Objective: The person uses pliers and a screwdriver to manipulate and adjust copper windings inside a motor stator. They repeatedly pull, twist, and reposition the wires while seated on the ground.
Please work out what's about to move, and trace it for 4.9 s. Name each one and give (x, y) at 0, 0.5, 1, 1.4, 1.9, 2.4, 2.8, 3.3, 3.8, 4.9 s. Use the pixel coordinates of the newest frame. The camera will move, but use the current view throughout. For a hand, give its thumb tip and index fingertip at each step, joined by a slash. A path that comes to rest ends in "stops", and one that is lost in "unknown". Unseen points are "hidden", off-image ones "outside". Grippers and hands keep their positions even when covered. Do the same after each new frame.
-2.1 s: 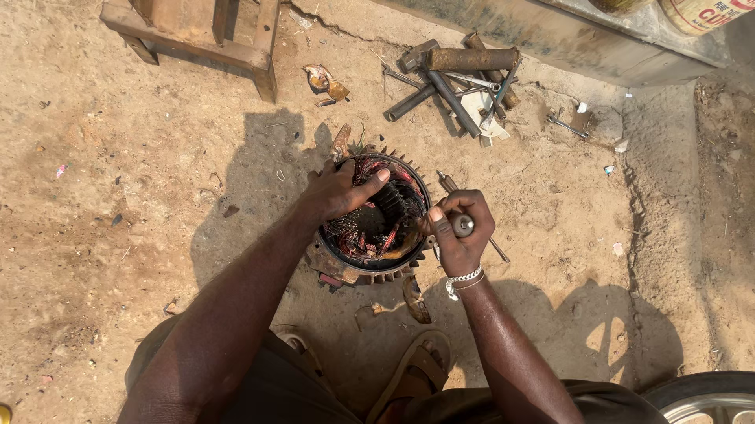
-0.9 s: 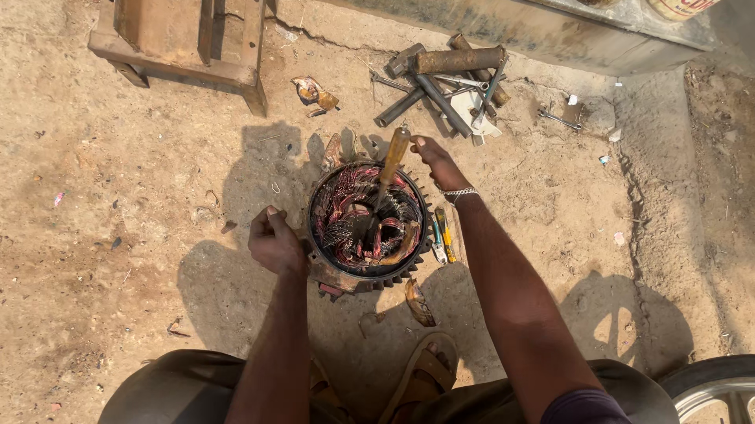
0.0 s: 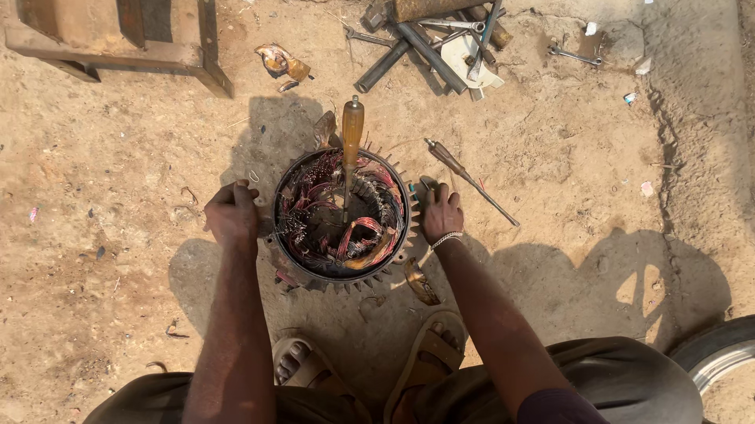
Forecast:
teal-handled cutting pliers: (415, 192) (454, 203) (529, 261) (535, 243) (535, 240) (531, 238) (519, 237) (496, 229) (493, 228) (397, 215)
brown scrap of insulation paper: (372, 253) (372, 253) (373, 239) (374, 232) (375, 226) (361, 247) (360, 364) stops
left hand: (238, 185)/(246, 188) (238, 173)/(228, 173) (391, 229)/(403, 220) (380, 225)/(385, 210) (373, 237)/(370, 224) (373, 242)/(375, 237) (370, 209)/(378, 212) (367, 208)/(371, 206) (378, 216)/(374, 211) (392, 152)/(395, 140)
right hand: (422, 214)/(427, 195) (457, 189)/(451, 194) (523, 237)/(516, 242) (527, 225)/(521, 232) (527, 222)/(521, 229) (535, 216)/(524, 224) (525, 210)/(508, 223) (496, 219)/(480, 227) (491, 215)/(475, 224) (406, 245)/(408, 235)

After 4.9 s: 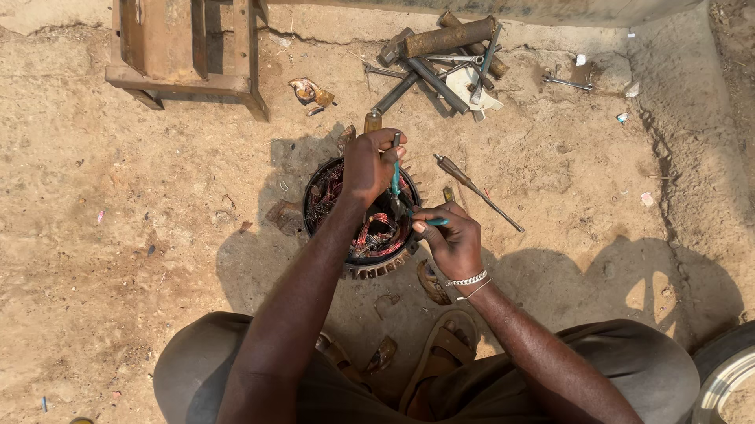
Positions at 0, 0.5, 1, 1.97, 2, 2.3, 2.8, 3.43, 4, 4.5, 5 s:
teal-handled cutting pliers: (407, 203) (414, 214) (414, 217) (425, 213) (427, 211) (423, 191) (421, 181) (464, 206) (455, 209) (388, 173) (398, 167)
left hand: (401, 149)/(403, 140) (424, 166)/(428, 155) (424, 165)/(426, 157) (449, 192)/(430, 157) (454, 198)/(428, 154) (449, 216)/(411, 150) (437, 202)/(415, 142) (477, 222)/(466, 181) (471, 234)/(456, 197) (416, 195)/(401, 156) (426, 182)/(405, 153)
right hand: (415, 225)/(416, 217) (417, 224)/(418, 219) (418, 227)/(420, 224) (419, 220)/(424, 213) (418, 219)/(424, 209) (407, 209)/(427, 162) (390, 196)/(414, 154) (249, 200)/(265, 136) (272, 180)/(291, 127) (377, 180)/(403, 149) (370, 181)/(392, 147)

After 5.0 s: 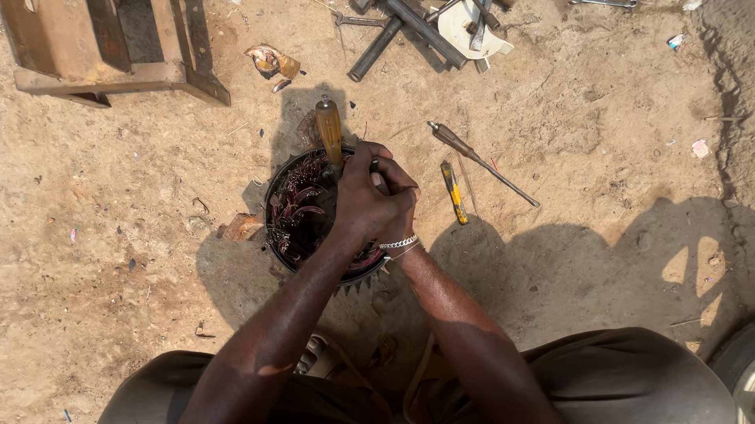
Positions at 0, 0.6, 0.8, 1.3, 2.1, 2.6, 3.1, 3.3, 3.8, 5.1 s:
teal-handled cutting pliers: (380, 179) (380, 189) (373, 198) (371, 180) (413, 200) (395, 209) (414, 242) (414, 243) (407, 248) (416, 265)
left hand: (412, 198)/(386, 161) (412, 209)/(396, 170) (418, 200)/(392, 166) (406, 189)/(350, 124) (431, 223)/(394, 188) (355, 242)/(356, 232) (365, 210)/(356, 216) (371, 240)/(369, 243) (365, 248)/(364, 247) (418, 202)/(433, 191)
right hand: (347, 198)/(373, 151) (347, 195)/(369, 152) (347, 202)/(366, 155) (332, 185)/(343, 140) (343, 171)/(355, 187) (395, 178)/(404, 168) (428, 221)/(440, 231) (428, 226)/(435, 222) (411, 248)/(414, 200) (427, 262)/(437, 255)

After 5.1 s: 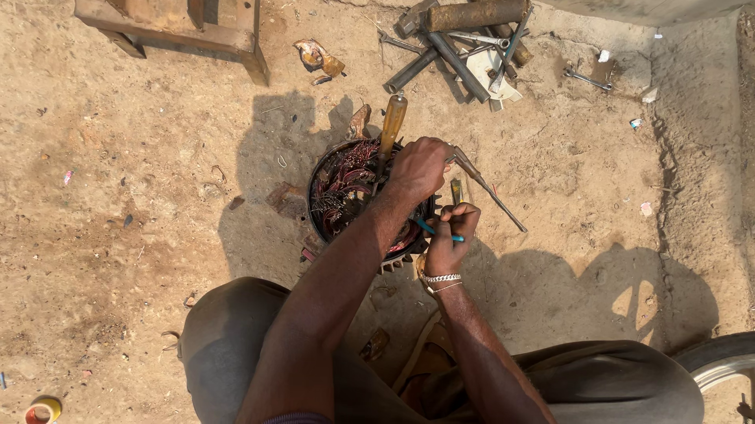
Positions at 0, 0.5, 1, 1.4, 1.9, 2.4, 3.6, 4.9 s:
teal-handled cutting pliers: (427, 221) (428, 209) (441, 185) (442, 184) (438, 181) (442, 196) (491, 221) (454, 182)
left hand: (435, 167)/(448, 160) (443, 172)/(450, 163) (447, 224)/(445, 154) (450, 207)/(446, 161) (451, 204)/(447, 159) (454, 222)/(438, 146) (378, 200)/(381, 199) (457, 160)/(453, 160)
right hand: (441, 218)/(455, 210) (434, 208)/(441, 191) (427, 179)/(439, 160) (418, 178)/(431, 175) (416, 178)/(425, 165) (421, 181)/(423, 166) (507, 171)/(507, 183) (484, 179)/(491, 166)

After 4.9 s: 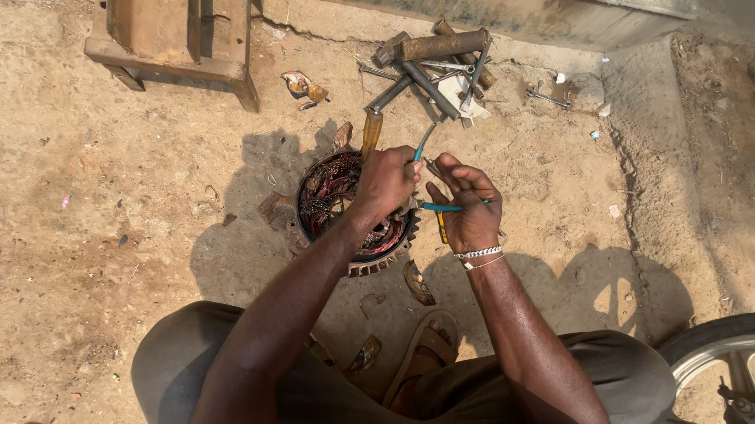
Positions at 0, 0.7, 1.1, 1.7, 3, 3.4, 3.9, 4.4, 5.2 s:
teal-handled cutting pliers: (425, 191) (419, 212) (404, 219) (393, 227) (444, 238) (438, 203) (413, 170) (408, 184) hidden
yellow utility knife: (441, 224) (441, 224) (441, 224) (441, 224) (441, 224) (439, 219) (437, 213) (436, 209) (437, 224)
left hand: (425, 171)/(423, 171) (372, 207)/(373, 204) (371, 211)/(372, 203) (374, 216)/(372, 203) (349, 214)/(366, 197) (328, 232)/(275, 177) (337, 223)/(311, 171) (375, 222)/(381, 214) (382, 192)/(388, 173)
right hand: (452, 186)/(455, 173) (433, 216)/(440, 176) (422, 230)/(427, 188) (407, 235)/(415, 196) (457, 200)/(452, 214) (438, 179)/(435, 191) (403, 182)/(413, 165) (433, 227)/(445, 216) (424, 197)/(429, 190)

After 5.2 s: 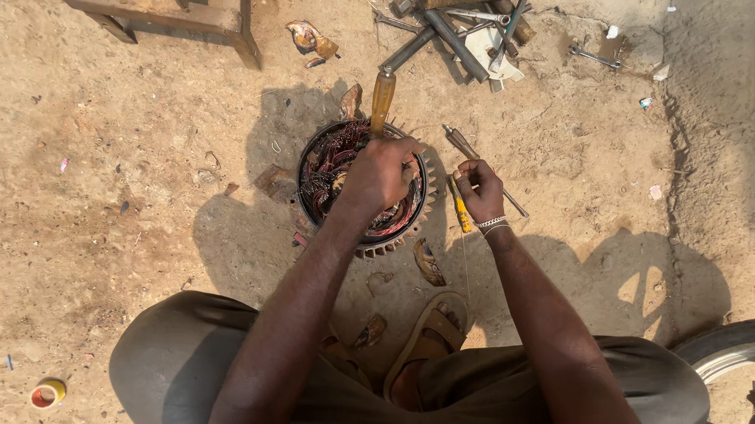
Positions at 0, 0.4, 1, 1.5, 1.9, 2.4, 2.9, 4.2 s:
large wooden-handled screwdriver: (377, 121) (377, 121) (439, 146) (541, 226) (509, 230) (505, 310) (510, 290) (533, 332)
left hand: (408, 174)/(417, 152) (389, 237)/(390, 224) (391, 253)/(390, 223) (404, 263)/(387, 226) (402, 262)/(386, 224) (400, 263)/(387, 228) (403, 260)/(382, 227) (406, 258)/(388, 217)
right hand: (454, 178)/(461, 171) (411, 220)/(416, 205) (477, 88)/(467, 105) (683, 194)/(626, 207) (632, 199)/(591, 207) (603, 334)/(579, 330) (604, 297)/(584, 306) (633, 401)/(614, 390)

